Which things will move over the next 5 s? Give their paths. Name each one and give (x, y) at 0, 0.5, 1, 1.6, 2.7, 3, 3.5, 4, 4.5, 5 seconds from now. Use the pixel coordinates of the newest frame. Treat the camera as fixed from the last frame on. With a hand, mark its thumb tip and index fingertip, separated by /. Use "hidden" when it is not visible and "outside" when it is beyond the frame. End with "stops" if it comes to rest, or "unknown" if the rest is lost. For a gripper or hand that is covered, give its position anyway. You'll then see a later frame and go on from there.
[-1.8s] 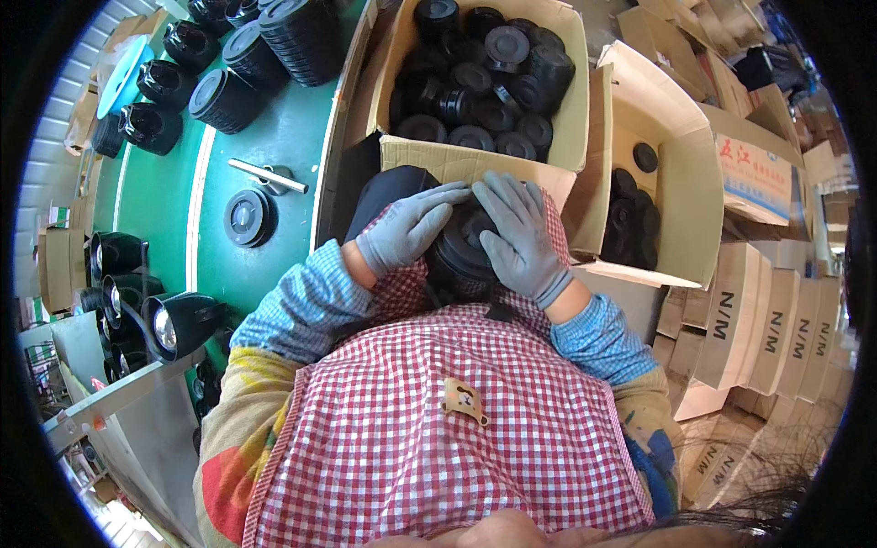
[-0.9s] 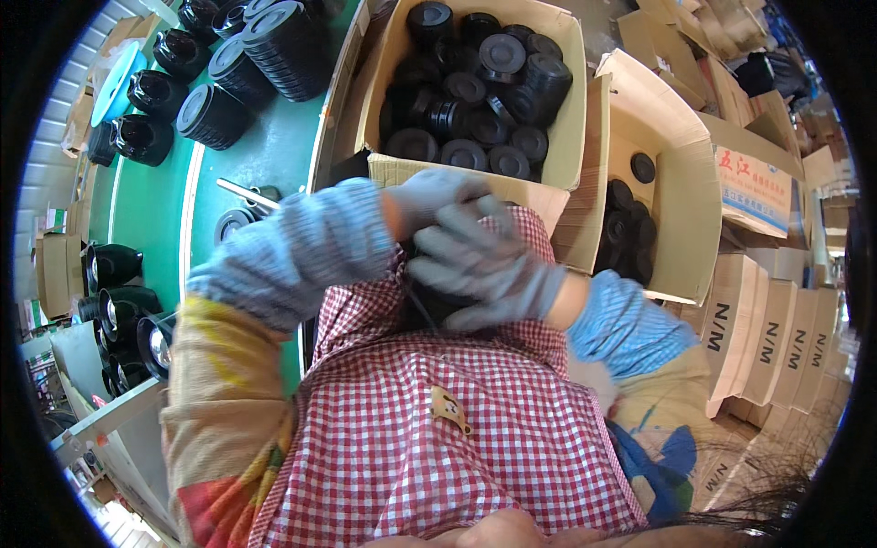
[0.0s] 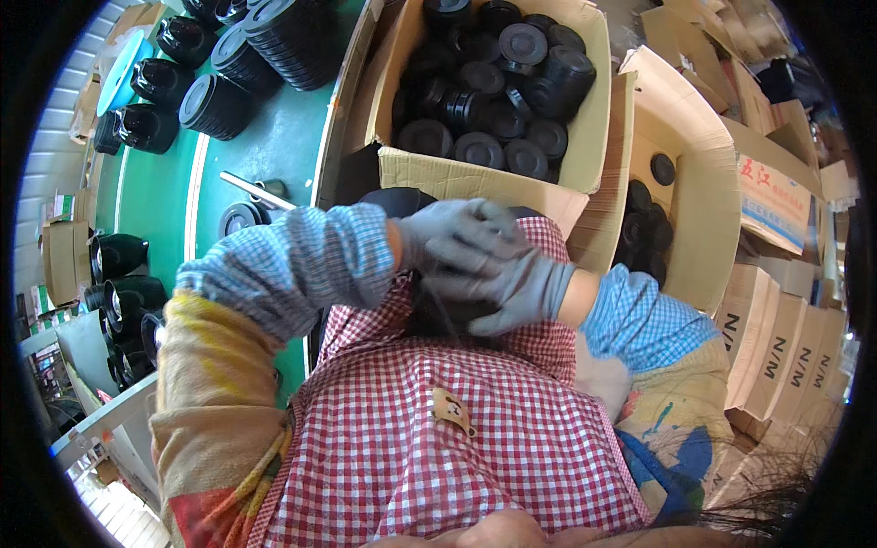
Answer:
glossy black thermos jug: (449, 312) (449, 310) (454, 305) (454, 308) (468, 288) (465, 296) (466, 322) (458, 319) (461, 297) (451, 298)
round black plastic base cap: (458, 290) (457, 292) (462, 290) (460, 293) (476, 260) (472, 258) (471, 286) (462, 264) (467, 260) (456, 275)
left hand: (487, 243)/(497, 231) (494, 236)/(500, 226) (494, 280)/(514, 255) (487, 255)/(488, 244) (488, 206)/(496, 206) (387, 194)/(400, 192) (457, 326)/(465, 262) (447, 326)/(466, 264) (469, 227)/(492, 225) (498, 248)/(511, 238)
right hand: (472, 329)/(428, 274) (461, 329)/(418, 298) (485, 331)/(438, 299) (483, 333)/(433, 306) (488, 267)/(470, 205) (485, 235)/(478, 193) (482, 301)/(482, 247) (502, 284)/(507, 207) (487, 301)/(449, 229) (468, 323)/(425, 261)

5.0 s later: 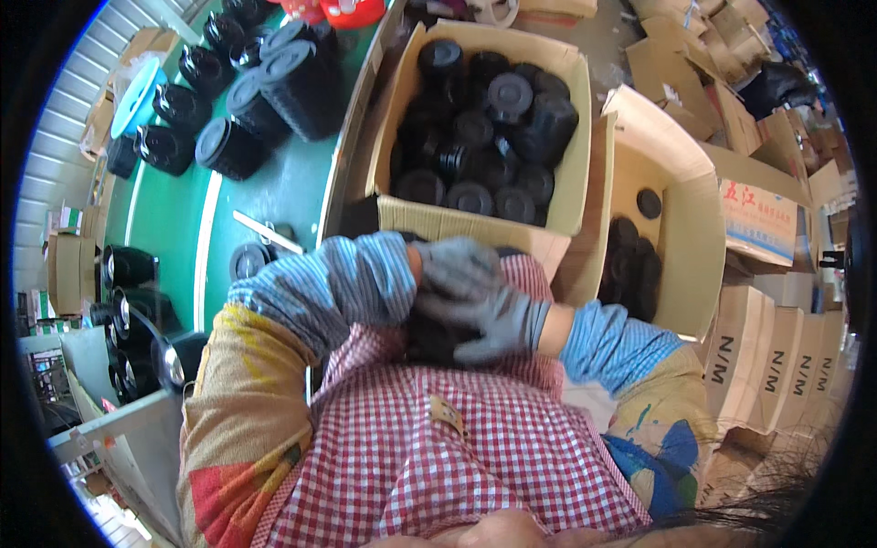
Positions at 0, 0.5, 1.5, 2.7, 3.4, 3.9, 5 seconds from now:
glossy black thermos jug: (441, 333) (457, 341) (298, 283) (153, 207) (169, 143) stops
round black plastic base cap: (447, 312) (477, 326) (392, 261) hidden hidden hidden hidden
glossy black thermos jug: (130, 266) (130, 266) (130, 266) (130, 266) (130, 266) (125, 249) (454, 347)
left hand: (485, 289)/(498, 280) (359, 267)/(375, 266) (283, 311)/(302, 286) (160, 252)/(162, 230) (185, 141)/(180, 148) (125, 241)/(118, 241) (397, 330)/(408, 335)
right hand: (457, 356)/(419, 299) (481, 305)/(474, 270) (378, 223)/(340, 215) (449, 197)/(427, 201) (493, 243)/(487, 245) (504, 247)/(495, 244) (510, 311)/(488, 264)

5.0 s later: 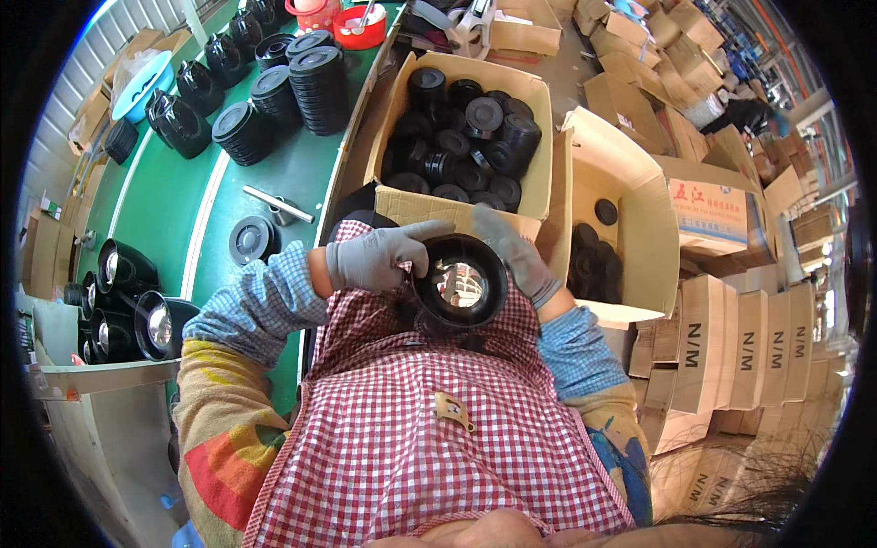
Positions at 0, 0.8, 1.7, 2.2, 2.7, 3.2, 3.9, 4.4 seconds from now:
glossy black thermos jug: (456, 285) (457, 278) (460, 270) (462, 268) (462, 280) (451, 289) (453, 289) (463, 298)
round black plastic base cap: (232, 122) (232, 122) (227, 110) (527, 214) (467, 237) (464, 263) (462, 263) (473, 266)
left hand: (404, 275)/(416, 275) (293, 140)/(280, 130) (225, 137)/(225, 116) (460, 258)/(462, 229) (451, 301)/(456, 273) (446, 231)/(462, 239) (450, 240)/(465, 240) (456, 257)/(465, 251)
right hand: (502, 243)/(479, 218) (496, 244)/(502, 210) (538, 212)/(533, 190) (553, 215)/(536, 205) (497, 241)/(486, 228) (476, 256)/(478, 261) (473, 261)/(490, 269) (489, 257)/(478, 248)

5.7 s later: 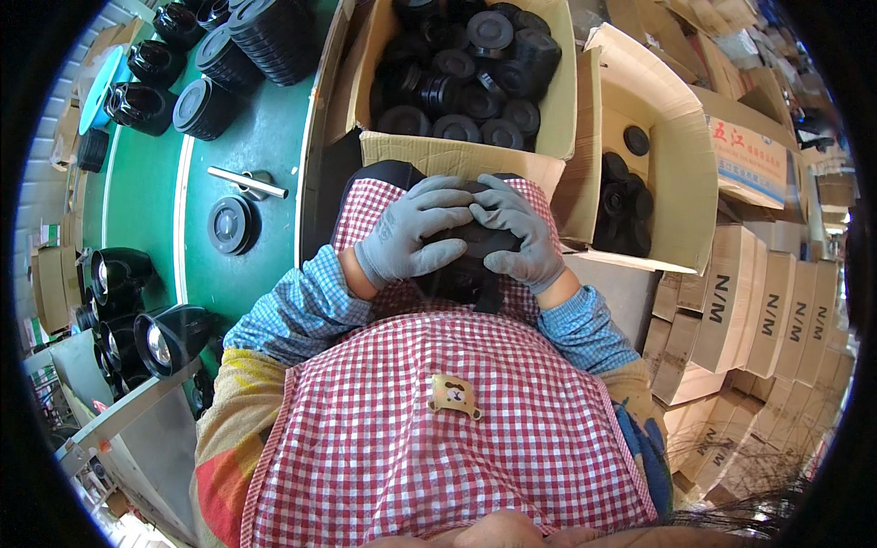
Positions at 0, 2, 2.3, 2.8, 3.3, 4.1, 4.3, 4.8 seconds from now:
glossy black thermos jug: (466, 274) (453, 257) (455, 260) (441, 283) (429, 283) (411, 284) (451, 255) (451, 255)
round black plastic base cap: (476, 230) (463, 211) (466, 220) hidden hidden hidden (447, 220) (447, 220)
metal T-handle socket wrench: (249, 182) (249, 182) (249, 182) (249, 182) (249, 182) (249, 182) (249, 182) (310, 137)
left hand: (460, 250)/(473, 215) (475, 199)/(483, 188) (487, 196)/(497, 186) (493, 182)/(487, 169) (535, 214)/(518, 203) (502, 204)/(491, 196) (341, 153)/(341, 129) (264, 156)/(261, 154)
right hand: (483, 267)/(473, 218) (454, 275)/(414, 229) (483, 249)/(459, 199) (450, 296)/(400, 255) (400, 297)/(361, 272) (428, 302)/(387, 263) (500, 221)/(501, 150) (447, 182)/(442, 104)

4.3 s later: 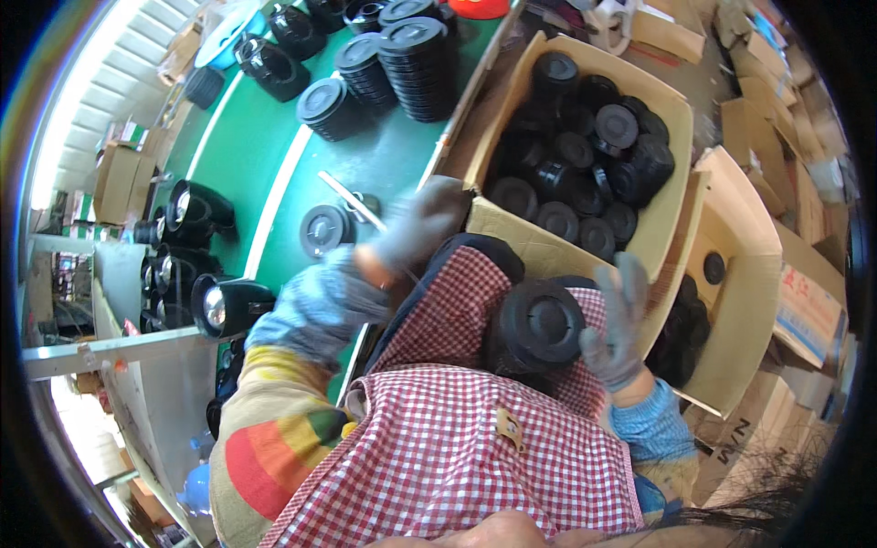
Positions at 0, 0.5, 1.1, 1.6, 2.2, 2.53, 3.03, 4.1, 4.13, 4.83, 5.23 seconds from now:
glossy black thermos jug: (528, 340) (528, 340) (528, 340) (528, 340) (528, 340) (528, 340) (528, 340) (522, 321) (522, 318) (255, 103) (262, 98)
round black plastic base cap: (543, 322) (543, 322) (549, 328) (553, 334) (547, 325) (536, 321) (536, 299) (535, 291) (534, 291) hidden hidden
metal T-handle socket wrench: (355, 203) (436, 190) (563, 294) (561, 309) (559, 303) (565, 301) (557, 281) (654, 236) (650, 234) (400, 177) (384, 172)
left hand: (458, 213)/(465, 189) (390, 191)/(385, 186) (537, 296)/(527, 276) (534, 321)/(522, 303) (545, 291)/(522, 285) (592, 265)/(578, 265) (581, 394)/(599, 369) (489, 369)/(513, 372) (494, 370)/(516, 372) (249, 135)/(248, 139) (271, 104)/(266, 110)
right hand: (581, 332)/(601, 268) (554, 291)/(573, 222) (581, 302)/(571, 272) (574, 314)/(576, 297) (578, 343)/(559, 270) (537, 382)/(517, 287) (663, 282)/(575, 233) (664, 242)/(641, 253) (661, 240)/(640, 251) (427, 178)/(435, 179) (463, 203)/(460, 186)

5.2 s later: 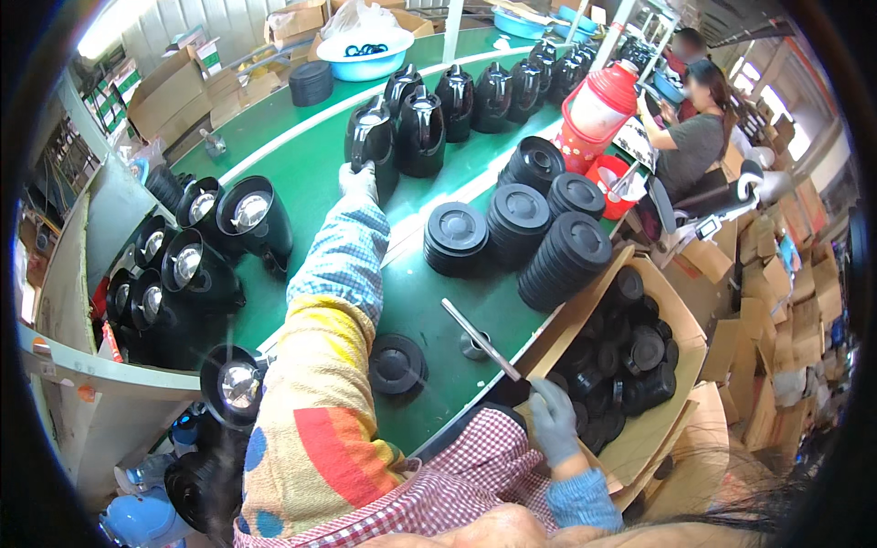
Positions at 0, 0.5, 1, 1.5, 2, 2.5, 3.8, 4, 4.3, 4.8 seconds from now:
glossy black thermos jug: (255, 219) (260, 214) (497, 355) (537, 525) (544, 515) (550, 513) (538, 530) (540, 531) (539, 531) (549, 535)
round black plastic base cap: (456, 226) (456, 226) (456, 226) (456, 226) (456, 226) (432, 205) (569, 519) (571, 521) (570, 522) (581, 525)
left hand: (378, 162)/(368, 164) (270, 229)/(258, 200) (436, 393)/(453, 376) (506, 534)/(527, 526) (473, 296)/(473, 280) (409, 224)/(418, 205) (569, 503)/(570, 503) (579, 498)/(576, 502) (585, 498)/(578, 502) (572, 537)/(600, 501)
right hand: (533, 399)/(536, 382) (591, 452)/(589, 441) (602, 485)/(604, 467) (562, 509)/(571, 489) (544, 527)/(554, 498) (610, 496)/(616, 480) (573, 519)/(570, 522) (578, 519)/(570, 521) (579, 517)/(575, 520) (597, 514)/(588, 494)

